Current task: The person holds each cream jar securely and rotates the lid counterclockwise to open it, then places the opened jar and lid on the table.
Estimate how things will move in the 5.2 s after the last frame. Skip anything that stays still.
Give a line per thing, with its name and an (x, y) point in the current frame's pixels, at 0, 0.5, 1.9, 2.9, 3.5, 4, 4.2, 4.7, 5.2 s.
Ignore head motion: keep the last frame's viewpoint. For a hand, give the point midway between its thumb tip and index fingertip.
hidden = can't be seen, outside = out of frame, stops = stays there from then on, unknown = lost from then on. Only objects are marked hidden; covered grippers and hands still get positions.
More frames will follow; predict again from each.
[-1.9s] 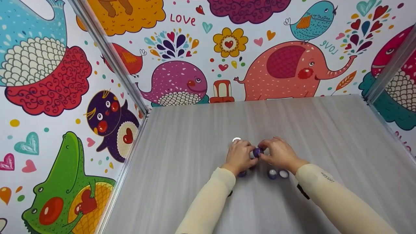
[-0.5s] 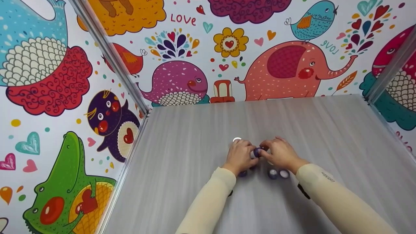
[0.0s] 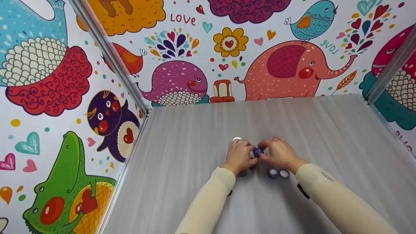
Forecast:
purple jar lid: (258, 152) (258, 152) (258, 152) (260, 151) (264, 148) (267, 147) (266, 146) (263, 146) (261, 148)
right hand: (259, 154) (260, 152) (260, 154) (260, 153) (263, 151) (267, 149) (267, 149) (263, 149) (261, 151)

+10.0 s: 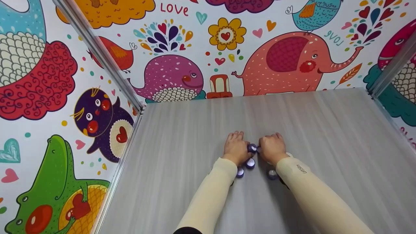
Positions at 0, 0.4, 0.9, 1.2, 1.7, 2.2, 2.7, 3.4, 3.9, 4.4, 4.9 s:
left hand: (251, 152) (250, 152) (249, 151) (248, 147) (234, 144) (231, 148) (233, 148) (234, 147) (234, 147) (233, 147) (231, 148)

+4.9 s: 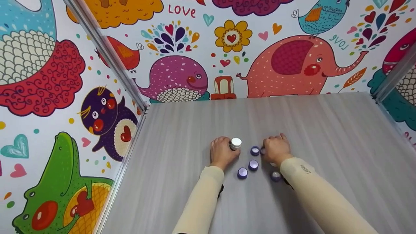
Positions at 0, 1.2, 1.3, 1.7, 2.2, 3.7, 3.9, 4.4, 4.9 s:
white jar lid: (236, 142) (238, 145) (239, 144) (242, 146) stops
right hand: (266, 153) (249, 147) (245, 148) stops

